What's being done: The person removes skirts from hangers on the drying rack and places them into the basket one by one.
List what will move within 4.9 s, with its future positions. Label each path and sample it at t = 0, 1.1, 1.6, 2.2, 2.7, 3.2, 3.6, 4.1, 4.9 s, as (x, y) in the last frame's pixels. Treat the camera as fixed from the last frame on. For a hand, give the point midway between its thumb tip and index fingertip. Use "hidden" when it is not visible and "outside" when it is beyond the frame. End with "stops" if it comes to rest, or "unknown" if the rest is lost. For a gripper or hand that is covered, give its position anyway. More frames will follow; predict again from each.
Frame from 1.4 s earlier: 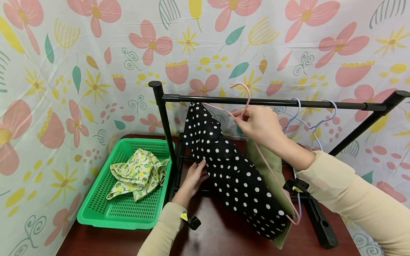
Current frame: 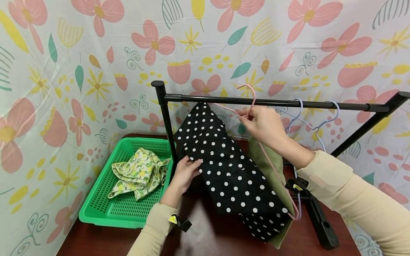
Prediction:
black polka-dot skirt: (226, 169) (223, 168) (218, 164) (216, 159) (212, 159) (207, 160) (205, 161) (206, 164) (207, 165)
left hand: (208, 159) (204, 142) (199, 137) (189, 136) (178, 137) (167, 141) (159, 143) (159, 138) (163, 152)
right hand: (249, 120) (250, 116) (256, 120) (256, 119) (256, 117) (261, 123) (265, 123) stops

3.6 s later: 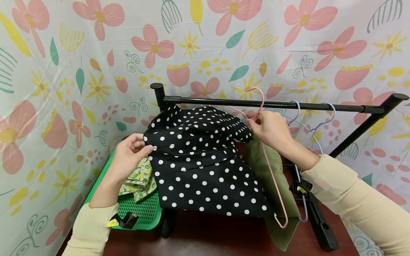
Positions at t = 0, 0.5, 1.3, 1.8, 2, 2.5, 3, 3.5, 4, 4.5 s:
black polka-dot skirt: (203, 162) (204, 165) (206, 166) (206, 165) (206, 164) (207, 160) (201, 155) (195, 153) (185, 150) (145, 154)
left hand: (158, 145) (158, 140) (162, 153) (159, 149) (156, 147) (149, 145) (140, 139) (131, 135) (123, 129) (103, 123)

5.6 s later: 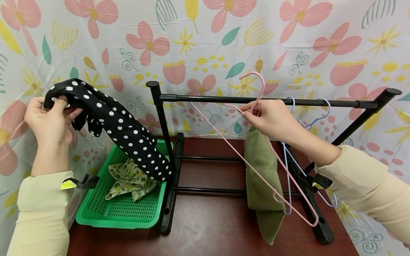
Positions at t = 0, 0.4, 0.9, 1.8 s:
black polka-dot skirt: (114, 122) (110, 115) (121, 128) (126, 148)
pink hanger: (264, 142) (268, 143) (279, 143) (309, 139)
left hand: (69, 99) (68, 94) (86, 110) (100, 143)
right hand: (250, 114) (258, 117) (273, 122) (297, 124)

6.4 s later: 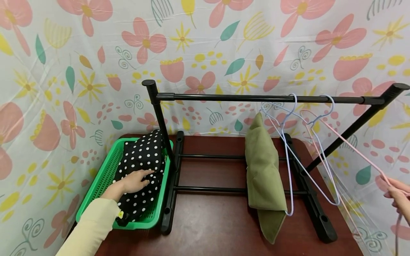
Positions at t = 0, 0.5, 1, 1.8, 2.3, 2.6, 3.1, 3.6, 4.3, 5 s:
pink hanger: (362, 178) (357, 168) (350, 159) (341, 150) (335, 147) (332, 147) (329, 148) (326, 150) (324, 150) (324, 153)
left hand: (158, 177) (160, 181) (160, 181) (161, 181) (164, 176) (167, 171) (170, 168) (173, 165) (173, 161) (171, 157)
right hand: (391, 179) (381, 156) (359, 138) (356, 130) (341, 128) (338, 127) (337, 129) (335, 131) (334, 123) (338, 127)

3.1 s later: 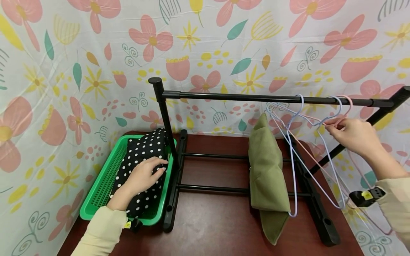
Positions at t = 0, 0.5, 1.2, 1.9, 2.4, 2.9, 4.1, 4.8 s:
pink hanger: (336, 151) (333, 152) (330, 152) (331, 156) (324, 155) stops
left hand: (173, 166) (177, 164) (176, 160) (175, 156) (177, 154) (183, 155) (191, 159) (194, 159)
right hand: (345, 131) (342, 133) (341, 125) (346, 129) (320, 128) (300, 126) (292, 133) (287, 128)

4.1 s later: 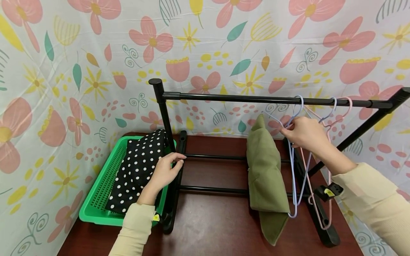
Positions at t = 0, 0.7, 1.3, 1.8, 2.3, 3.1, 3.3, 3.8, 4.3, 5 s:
olive green skirt: (266, 178) (266, 177) (264, 173) (260, 171) (255, 168) (249, 166) (246, 165) (242, 165) (239, 166) (236, 165)
light blue hanger: (289, 147) (288, 147) (287, 142) (281, 139) (275, 137) (269, 137) (267, 136) (263, 135) (264, 135) (267, 138)
left hand: (191, 160) (194, 160) (197, 160) (204, 162) (214, 161) (220, 161) (220, 160) (224, 159) (225, 163) (214, 164)
right hand: (292, 134) (286, 129) (286, 128) (280, 125) (269, 121) (260, 119) (257, 116) (251, 116) (255, 116) (258, 119)

